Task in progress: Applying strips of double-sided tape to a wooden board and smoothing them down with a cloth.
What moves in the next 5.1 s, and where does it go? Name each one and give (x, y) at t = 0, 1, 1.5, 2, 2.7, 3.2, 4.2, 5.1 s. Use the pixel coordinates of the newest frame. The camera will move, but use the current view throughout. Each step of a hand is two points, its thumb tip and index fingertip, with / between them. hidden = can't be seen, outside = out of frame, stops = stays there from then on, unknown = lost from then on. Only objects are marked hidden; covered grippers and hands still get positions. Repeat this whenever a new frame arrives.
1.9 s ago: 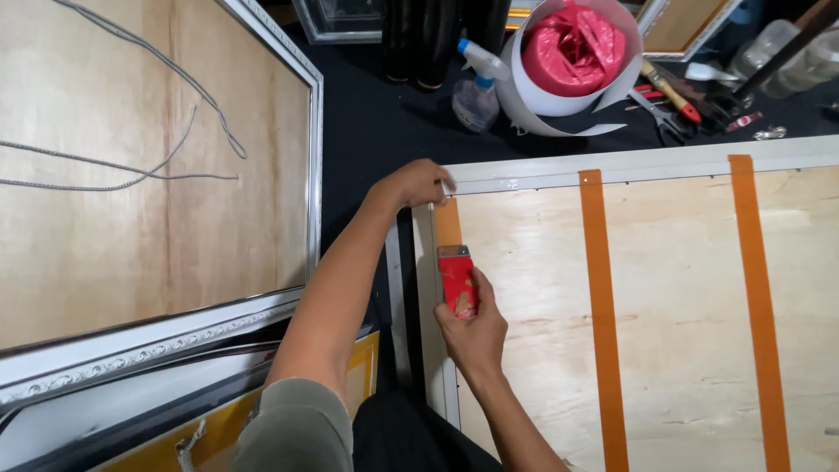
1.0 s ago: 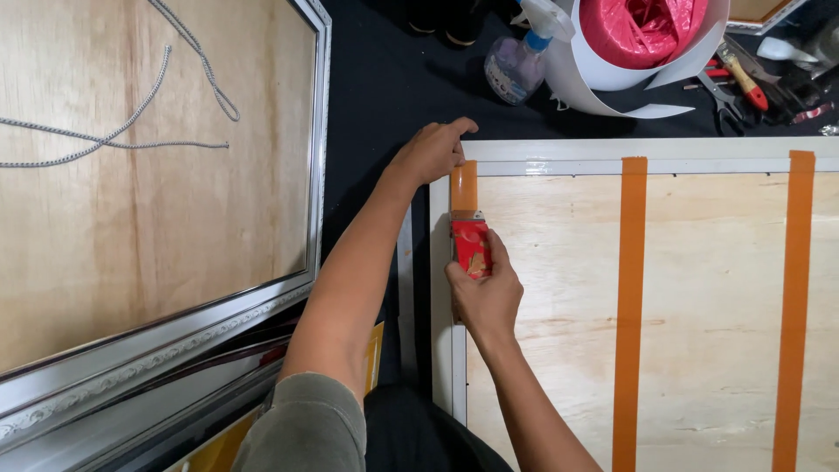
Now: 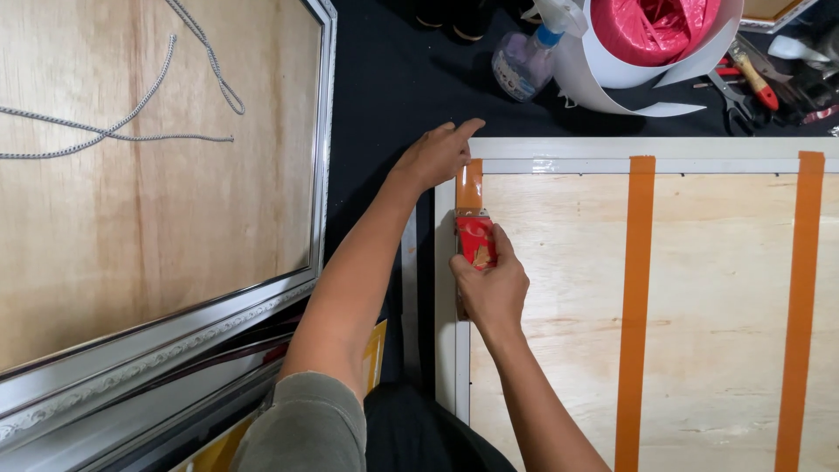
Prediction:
red tape dispenser with brown tape roll: (476, 246) (473, 241) (472, 245) (473, 238) (473, 295) (473, 404) stops
left hand: (465, 158)/(477, 125) (483, 149)/(465, 143) (440, 205)/(477, 167) (441, 254)/(486, 199) (442, 252)/(484, 187) (445, 248)/(487, 183) (444, 248)/(487, 183) (474, 193)/(476, 142)
right hand: (458, 262)/(495, 229) (455, 258)/(493, 228) (457, 259)/(490, 228) (459, 254)/(488, 229) (459, 325)/(487, 277) (458, 441)/(486, 384) (456, 433)/(486, 380) (451, 426)/(483, 376)

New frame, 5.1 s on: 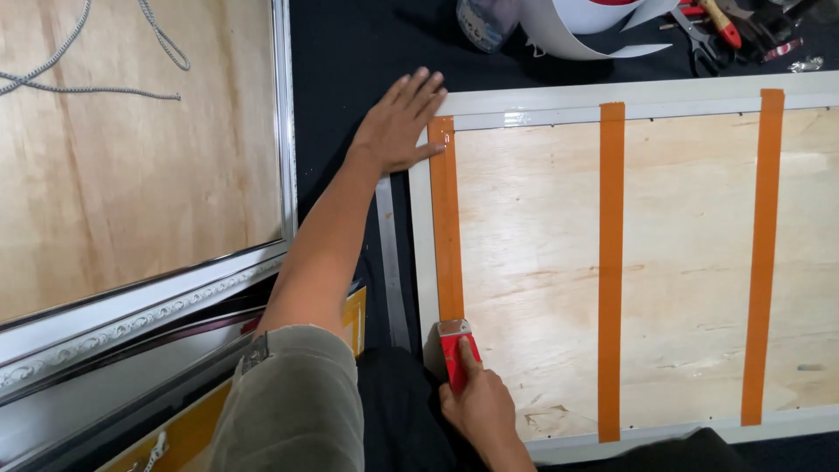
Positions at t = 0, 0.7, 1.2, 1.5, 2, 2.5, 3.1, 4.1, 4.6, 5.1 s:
red tape dispenser with brown tape roll: (458, 359) (457, 362) (456, 359) (456, 355) (455, 361) (450, 351) (463, 376) (455, 385) outside outside
left hand: (445, 154)/(444, 101) (435, 313)/(472, 279) (458, 118)/(396, 78) (447, 113)/(406, 79) (451, 186)/(472, 130) (449, 299)/(460, 273) (445, 309)/(461, 273) (462, 312)/(466, 263) stops
right hand: (439, 388)/(468, 338) (443, 389)/(465, 340) (439, 387)/(465, 338) (439, 386)/(465, 336) (439, 387)/(463, 337) (435, 382)/(454, 338) (441, 389)/(460, 348) (453, 410)/(455, 378) outside/(470, 455) outside

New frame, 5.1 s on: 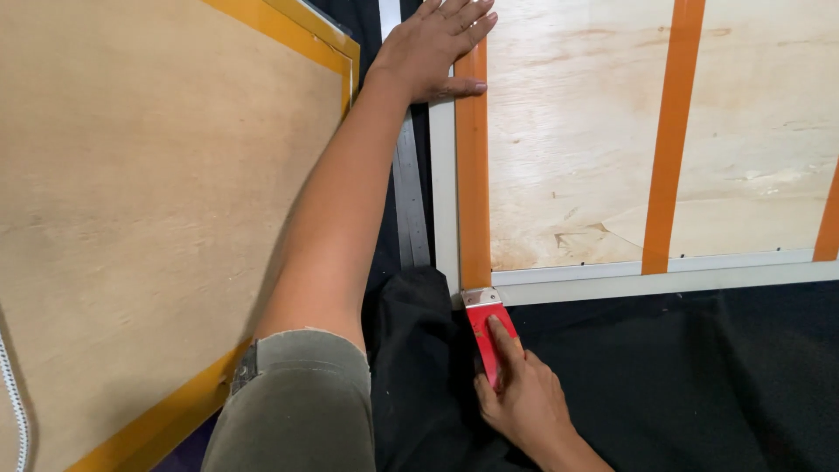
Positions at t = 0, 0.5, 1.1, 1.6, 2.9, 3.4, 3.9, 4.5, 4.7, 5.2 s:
red tape dispenser with brown tape roll: (490, 337) (487, 333) (487, 330) (486, 329) (490, 333) (485, 322) (480, 323) (658, 178) (659, 171) (648, 142)
left hand: (485, 85)/(496, 14) (488, 85)/(495, 13) (489, 83)/(493, 12) (516, 190)/(516, 84) (483, 290)/(506, 188) (490, 294)/(507, 192) (491, 292)/(509, 192) (489, 295)/(506, 226) (471, 298)/(500, 236) (473, 294)/(493, 235)
right hand: (477, 376)/(494, 311) (475, 373)/(492, 309) (472, 371)/(492, 306) (470, 366)/(490, 309) (474, 353)/(493, 313) (475, 329)/(487, 309) (470, 338)/(489, 334) (658, 238)/(646, 165) (662, 236)/(650, 161) (630, 205)/(620, 148)

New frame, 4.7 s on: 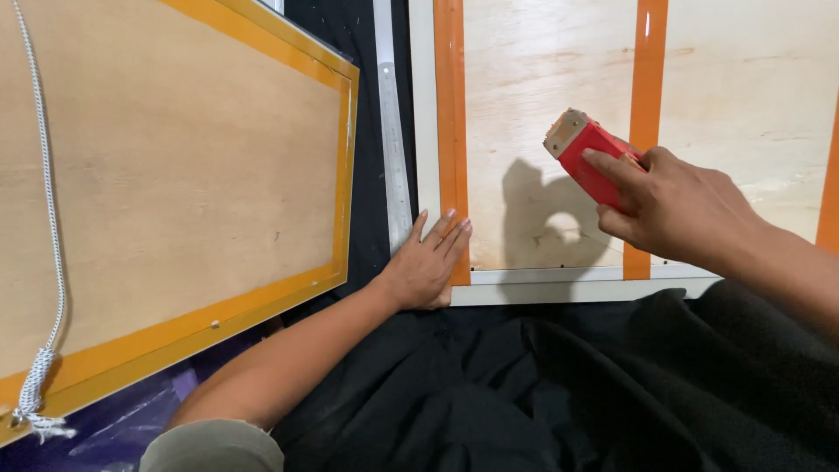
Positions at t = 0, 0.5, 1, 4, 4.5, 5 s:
red tape dispenser with brown tape roll: (598, 160) (593, 137) (603, 151) (593, 170) stops
left hand: (450, 290)/(472, 229) (449, 284)/(466, 228) (509, 92)/(466, 48) (764, 294)/(664, 269) (680, 322)/(627, 291) (579, 273)/(569, 268)
right hand: (602, 217)/(589, 151) (581, 195)/(567, 142) (582, 205)/(564, 176) outside (781, 315)/(774, 287) (774, 306)/(768, 278)

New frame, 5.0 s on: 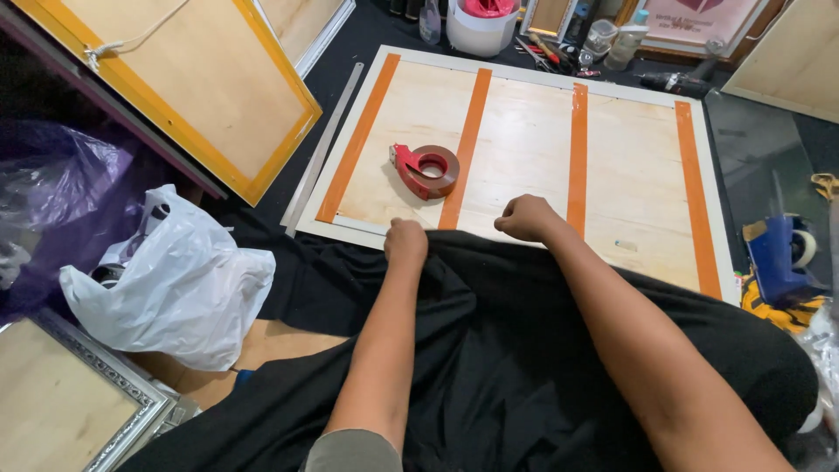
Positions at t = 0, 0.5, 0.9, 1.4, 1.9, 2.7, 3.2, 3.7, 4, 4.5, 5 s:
yellow and black striped cloth: (779, 309) (779, 309) (779, 309) (779, 309) (779, 309) (773, 288) (811, 309) outside (562, 170) (486, 186) (455, 212)
small white rag: hidden hidden hidden hidden hidden hidden (817, 347) outside (590, 210) hidden hidden
left hand: (413, 234)/(412, 239) (542, 227)/(505, 240) (546, 253)/(532, 262) (520, 324)/(511, 325) (516, 311)/(510, 322) (507, 296)/(505, 236) (524, 283)/(541, 251) (534, 276)/(532, 255) (463, 202)/(465, 167) (444, 179)/(429, 138) (448, 181)/(426, 145)
right hand: (497, 225)/(505, 222) (572, 221)/(581, 218) (602, 202)/(619, 197) (645, 290)/(643, 296) (626, 315)/(619, 310) (748, 315)/(756, 314) outside outside (581, 176)/(581, 169) (508, 212)/(500, 198) (462, 254)/(454, 249)

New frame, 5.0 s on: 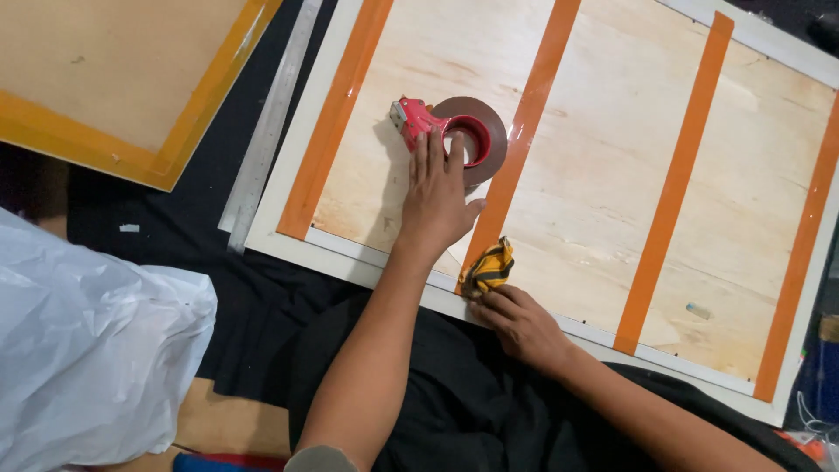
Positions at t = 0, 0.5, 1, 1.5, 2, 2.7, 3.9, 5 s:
yellow and black striped cloth: (489, 269) (495, 248) (539, 231) (548, 236) (548, 255) (579, 242) (493, 294) (549, 67)
small white rag: hidden hidden (572, 254) (572, 322) (548, 282) (514, 227) (514, 227) (581, 21)
left hand: (483, 204)/(457, 133) (468, 268)/(463, 166) (535, 247)/(531, 217) (514, 183)/(515, 196) (538, 204)/(540, 219) (498, 194)/(478, 138) (482, 201)/(447, 115) (547, 224)/(530, 177)
right hand: (484, 315)/(472, 300) (496, 274)/(504, 257) (571, 211)/(548, 224) (575, 286)/(569, 287) (683, 341)/(710, 294) (555, 247)/(560, 233) (468, 323)/(453, 296) (540, 87)/(548, 65)

